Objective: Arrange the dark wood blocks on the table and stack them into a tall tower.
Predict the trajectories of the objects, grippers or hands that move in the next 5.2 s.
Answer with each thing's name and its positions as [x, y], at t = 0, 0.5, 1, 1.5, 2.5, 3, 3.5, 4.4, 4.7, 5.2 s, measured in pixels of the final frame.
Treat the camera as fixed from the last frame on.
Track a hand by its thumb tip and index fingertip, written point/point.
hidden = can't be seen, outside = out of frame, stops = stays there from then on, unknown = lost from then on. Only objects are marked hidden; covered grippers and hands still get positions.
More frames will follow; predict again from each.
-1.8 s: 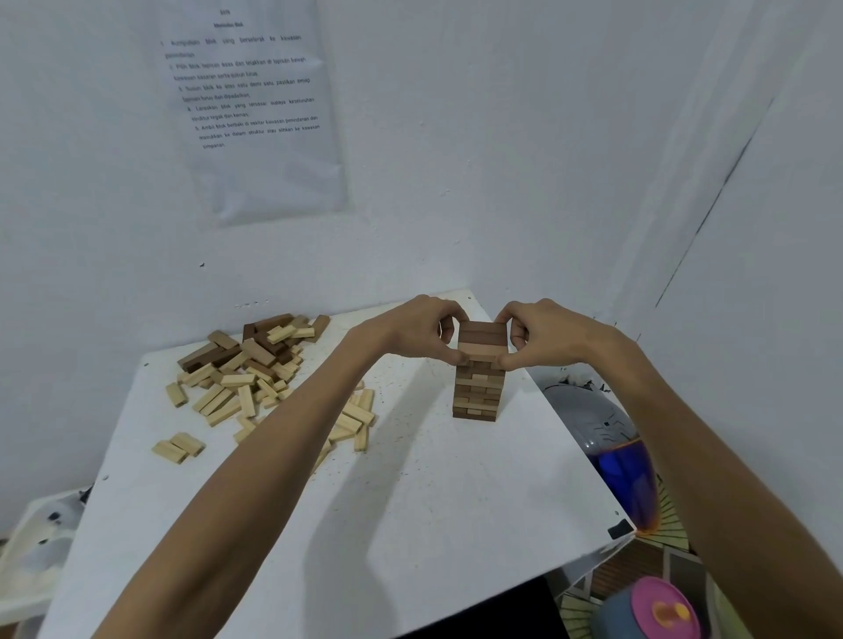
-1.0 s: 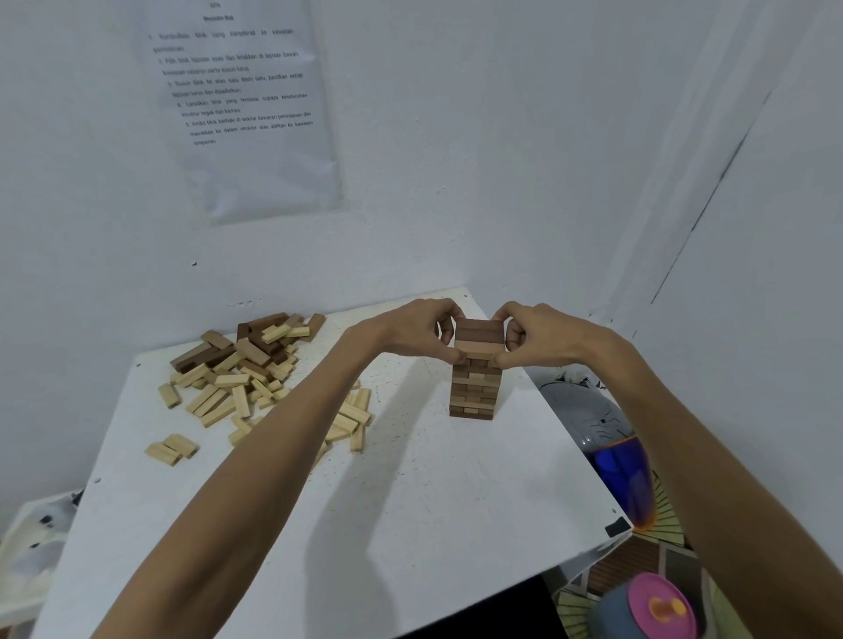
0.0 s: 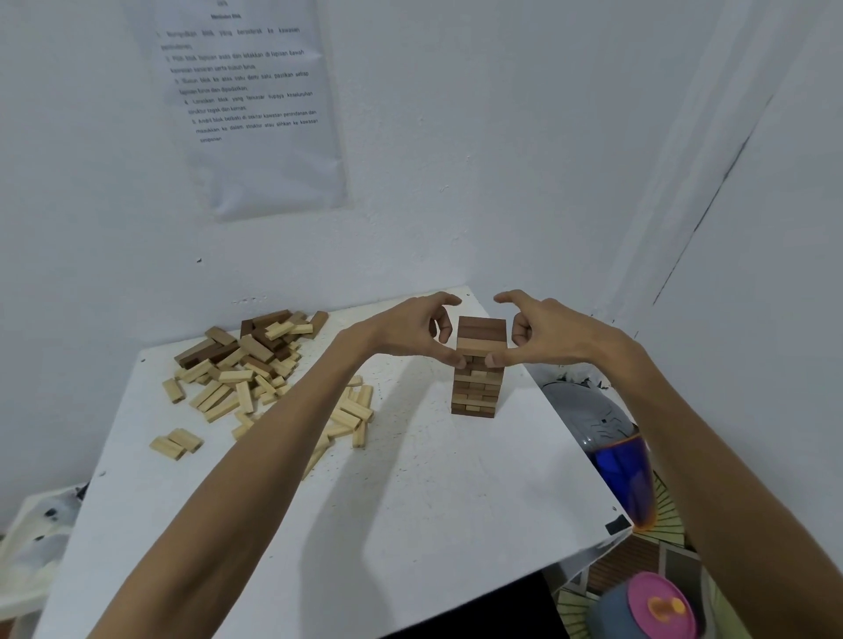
set of three brown wood blocks: hidden hidden hidden hidden hidden [232, 378] [231, 399] [325, 514] [318, 517] [318, 522]
left hand: [462, 361]/[459, 305] [396, 352]/[399, 327] [258, 390]/[260, 377] [228, 381]/[236, 365] [238, 382]/[233, 352] [216, 384]/[234, 362] [224, 417]/[213, 368] [315, 528]/[293, 500] [306, 522]/[285, 499] [287, 517]/[295, 472]
right hand: [486, 358]/[493, 297] [426, 350]/[425, 318] [307, 386]/[308, 362] [278, 378]/[278, 364] [251, 363]/[277, 344] [263, 370]/[263, 342] [292, 396]/[301, 347] [358, 511]/[354, 465] [351, 512]/[327, 478] [326, 545]/[355, 474]

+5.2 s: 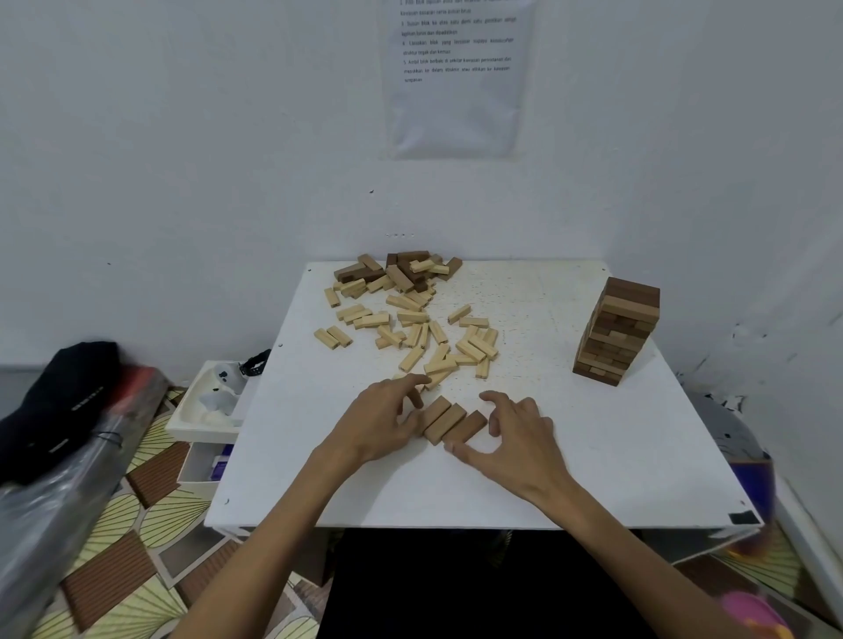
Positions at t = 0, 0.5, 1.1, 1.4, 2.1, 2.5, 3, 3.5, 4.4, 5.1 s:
set of three brown wood blocks: [445, 423] [455, 438] [459, 440] [460, 443] [525, 348] [601, 285] [633, 285] stops
left hand: [421, 411]/[431, 379] [439, 469]/[444, 397] [456, 466]/[448, 417] [459, 472]/[450, 420] [519, 373]/[518, 331] [592, 305]/[595, 270] [611, 303]/[620, 271] [621, 301]/[626, 272] [621, 305]/[627, 275] [611, 315]/[619, 277]
right hand: [453, 441]/[480, 396] [454, 467]/[462, 412] [464, 476]/[461, 411] [465, 470]/[460, 417] [530, 378]/[530, 326] [604, 308]/[607, 268] [636, 306]/[641, 268] [636, 306]/[641, 271] [638, 308]/[644, 276] [645, 319]/[646, 281]

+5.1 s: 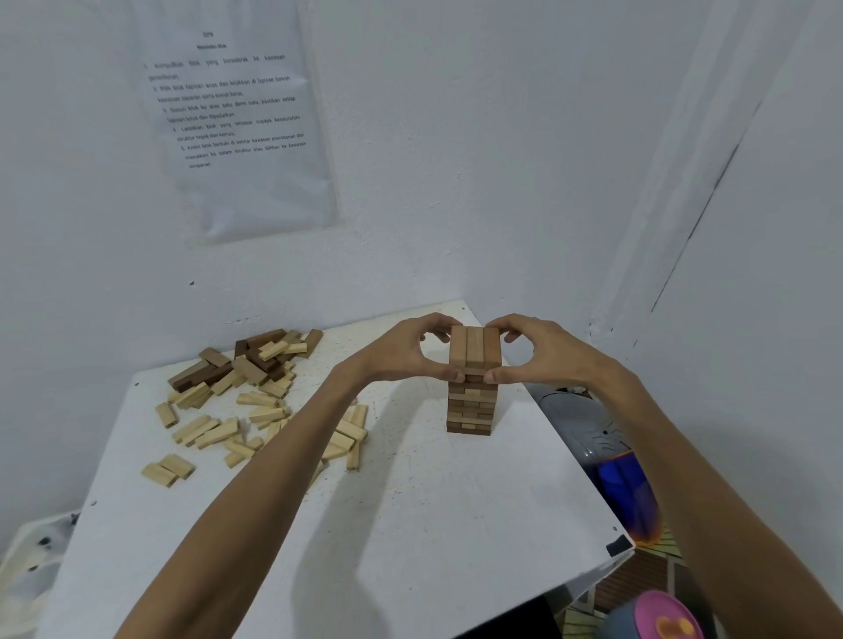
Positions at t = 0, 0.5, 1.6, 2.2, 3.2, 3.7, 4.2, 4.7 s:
set of three dark wood blocks: hidden hidden hidden [258, 358] [287, 379] [348, 526] [362, 563] [353, 560]
left hand: [459, 374]/[461, 332] [452, 375]/[449, 324] [233, 390]/[240, 370] [261, 379]/[236, 353] [265, 426]/[221, 374] [313, 576]/[280, 497] [317, 592]/[300, 504] [314, 570]/[302, 494]
right hand: [487, 376]/[485, 331] [476, 365]/[480, 313] [290, 388]/[290, 372] [262, 373]/[280, 344] [303, 388]/[303, 349] [369, 537]/[363, 504] [380, 583]/[377, 544] [386, 571]/[352, 525]

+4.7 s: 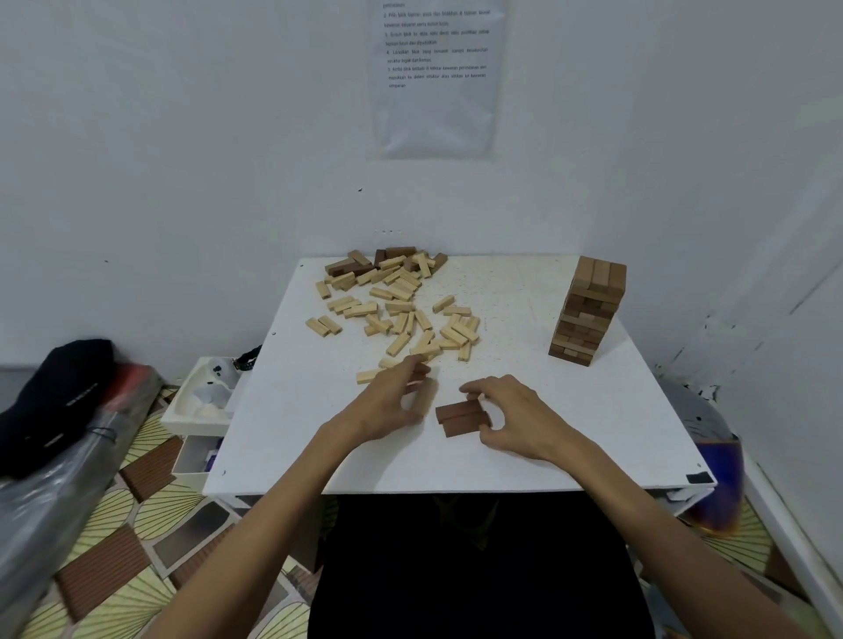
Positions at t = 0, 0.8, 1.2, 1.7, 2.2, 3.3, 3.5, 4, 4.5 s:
set of three dark wood blocks: [460, 415] [448, 406] [445, 406] [445, 408] [445, 408] [524, 295] [560, 266] [603, 254] [604, 259]
left hand: [430, 412]/[427, 360] [445, 429]/[435, 384] [437, 431]/[427, 397] [433, 430]/[424, 406] [433, 431]/[422, 409] [498, 315]/[502, 287] [535, 288]/[539, 260] [578, 273]/[582, 250] [578, 275]/[585, 255]
right hand: [485, 429]/[463, 391] [460, 422]/[453, 380] [458, 424]/[451, 381] [455, 425]/[454, 390] [460, 426]/[454, 386] [536, 318]/[534, 286] [572, 292]/[568, 261] [615, 279]/[613, 254] [614, 282]/[615, 259]

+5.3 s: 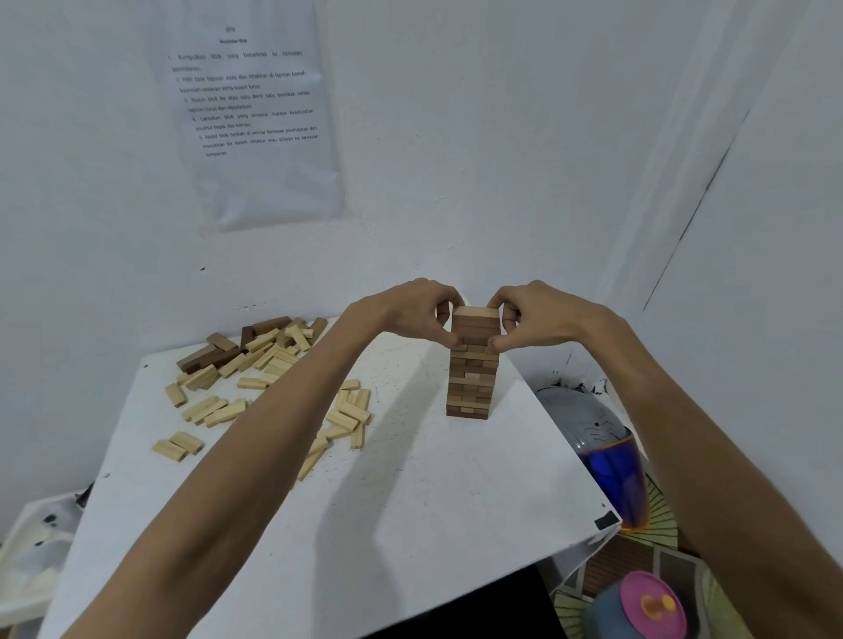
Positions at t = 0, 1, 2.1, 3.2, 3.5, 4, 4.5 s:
set of three brown wood blocks: hidden hidden hidden hidden [292, 331] [295, 325] [286, 406]
left hand: [456, 339]/[462, 314] [454, 341]/[461, 314] [294, 372]/[297, 347] [286, 335]/[269, 313] [307, 349]/[284, 317] [296, 341]/[277, 306] [294, 425]/[261, 379]
right hand: [489, 344]/[490, 313] [489, 348]/[490, 314] [336, 378]/[336, 354] [328, 337]/[305, 305] [331, 339]/[319, 307] [324, 341]/[316, 301] [325, 412]/[309, 362]

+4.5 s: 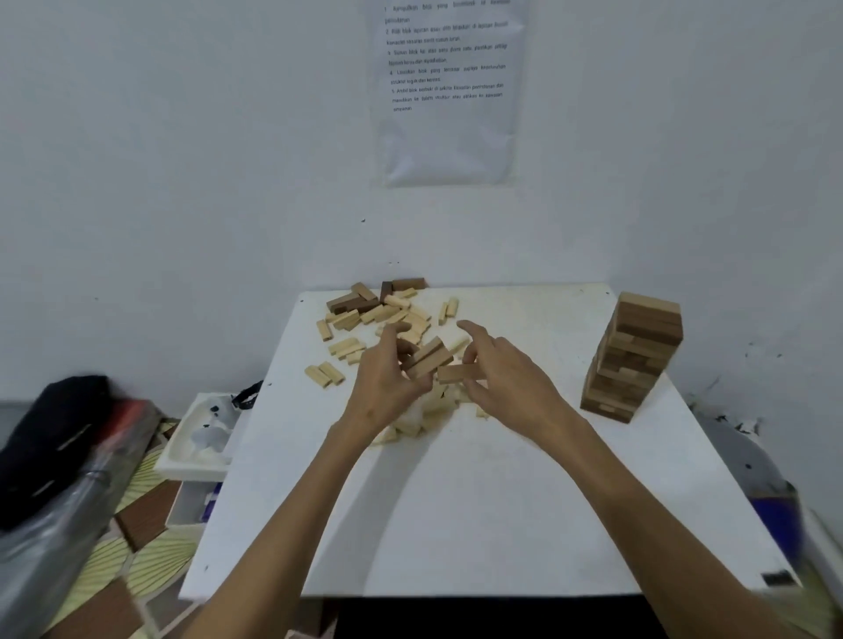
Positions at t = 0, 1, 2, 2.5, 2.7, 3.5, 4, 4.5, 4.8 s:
set of three brown wood blocks: [429, 360] [450, 489] [459, 491] [456, 493] [456, 493] [455, 494] [455, 493] [455, 495] [468, 475]
left hand: [434, 379]/[411, 330] [430, 465]/[429, 429] [446, 535]/[447, 454] [453, 524]/[449, 462] [453, 523]/[449, 465] [455, 525]/[453, 465] [455, 530]/[448, 457] [456, 528]/[447, 462] [468, 509]/[459, 446]
right hand: [468, 374]/[460, 322] [481, 501]/[487, 442] [470, 528]/[467, 456] [465, 525]/[461, 464] [463, 526]/[462, 464] [462, 526]/[462, 463] [463, 530]/[466, 459] [460, 528]/[460, 466] [477, 508]/[473, 446]

